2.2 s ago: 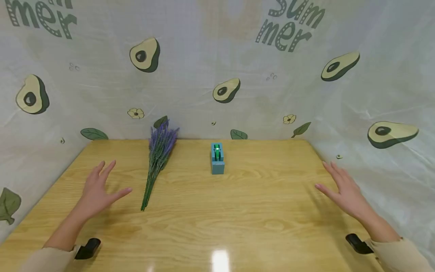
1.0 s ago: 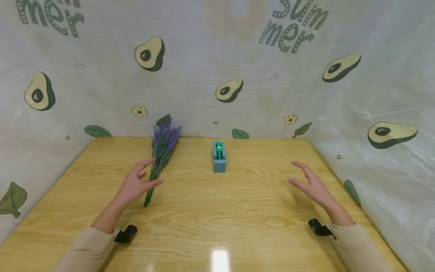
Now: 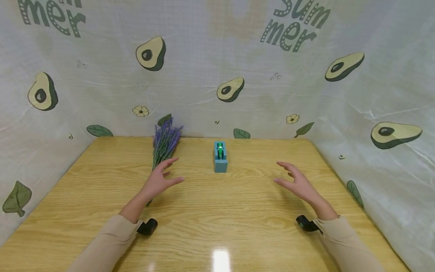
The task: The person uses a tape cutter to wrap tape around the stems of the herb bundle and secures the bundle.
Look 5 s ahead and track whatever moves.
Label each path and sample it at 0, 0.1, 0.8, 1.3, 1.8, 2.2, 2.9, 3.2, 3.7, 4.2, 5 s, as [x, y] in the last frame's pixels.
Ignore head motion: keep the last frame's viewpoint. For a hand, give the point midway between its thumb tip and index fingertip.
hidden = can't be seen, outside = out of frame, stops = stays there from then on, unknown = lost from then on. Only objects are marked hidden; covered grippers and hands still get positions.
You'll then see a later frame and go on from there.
left hand: [180, 169] [182, 169] [192, 167] [199, 165] [207, 161] [214, 159] [219, 159] stops
right hand: [279, 172] [278, 172] [265, 173] [258, 172] [248, 169] [239, 168] [227, 164] [223, 163] stops

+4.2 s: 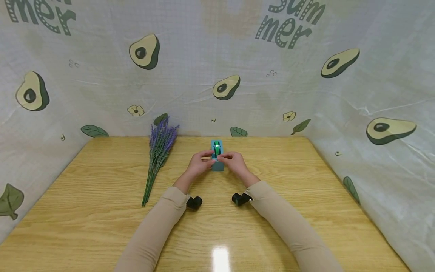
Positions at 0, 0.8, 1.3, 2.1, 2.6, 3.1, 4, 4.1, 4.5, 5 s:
clear tape strip: hidden hidden [218, 156] [219, 163] [219, 168] [219, 174] [219, 184] stops
left hand: [215, 157] [215, 156] [215, 156] [215, 157] [215, 157] [215, 157] [215, 157] [215, 157] [213, 157] [203, 156]
right hand: [218, 158] [219, 158] [220, 160] [221, 171] [222, 179] [221, 190] [223, 213] [223, 216] stops

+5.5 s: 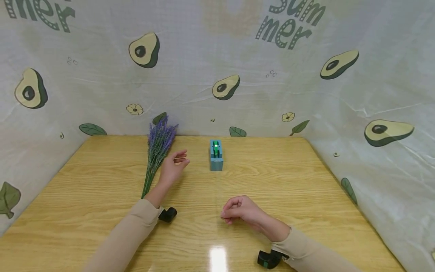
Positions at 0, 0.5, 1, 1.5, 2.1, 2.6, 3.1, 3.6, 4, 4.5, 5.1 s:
left hand: [188, 156] [173, 161] [157, 167] [143, 177] [146, 191] [141, 188] [137, 184] [134, 184] [136, 186] [137, 190] [130, 188]

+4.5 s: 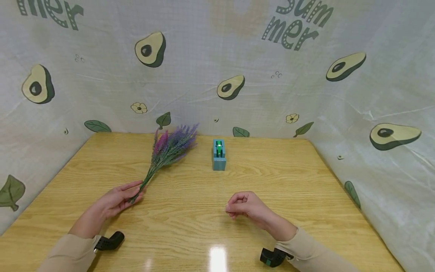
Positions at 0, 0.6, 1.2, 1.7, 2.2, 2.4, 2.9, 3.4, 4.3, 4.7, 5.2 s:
purple lavender bundle: [164, 155] [163, 154] [167, 149] [168, 150] [163, 158] [159, 163] [171, 185] [198, 192] [242, 181] [259, 177] [272, 175]
clear tape strip: [223, 183] [223, 183] [223, 183] [226, 177] [230, 168] [230, 164] [233, 157] [232, 151] [230, 153] [229, 157] [227, 165]
left hand: [140, 187] [133, 185] [131, 180] [131, 181] [116, 189] [108, 194] [111, 208] [143, 204] [192, 186] [206, 184] [218, 184]

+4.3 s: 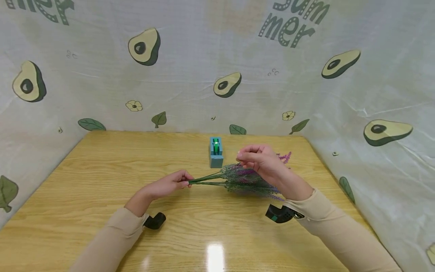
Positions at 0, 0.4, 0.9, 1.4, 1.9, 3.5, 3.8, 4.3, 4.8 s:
purple lavender bundle: [239, 178] [255, 174] [269, 172] [272, 172] [276, 182] [278, 195] stops
clear tape strip: [227, 150] [226, 154] [224, 162] [222, 171] [222, 178] stops
left hand: [189, 184] [203, 181] [215, 181] [219, 181] [220, 188] [220, 197] stops
right hand: [240, 156] [238, 165] [235, 179] [230, 195] [228, 206] [224, 233] [229, 207] [234, 201] [235, 201]

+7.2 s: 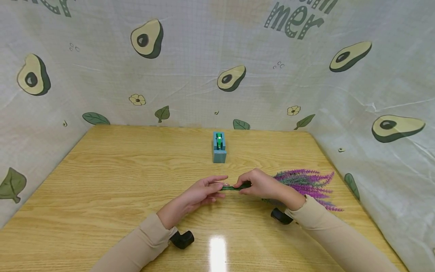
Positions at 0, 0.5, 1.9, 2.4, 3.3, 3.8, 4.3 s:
purple lavender bundle: [280, 188] [280, 189] [276, 183] [279, 186] [278, 185] [277, 184] [276, 180]
right hand: [238, 194] [238, 194] [234, 194] [232, 190] [235, 188] [233, 185] [233, 185]

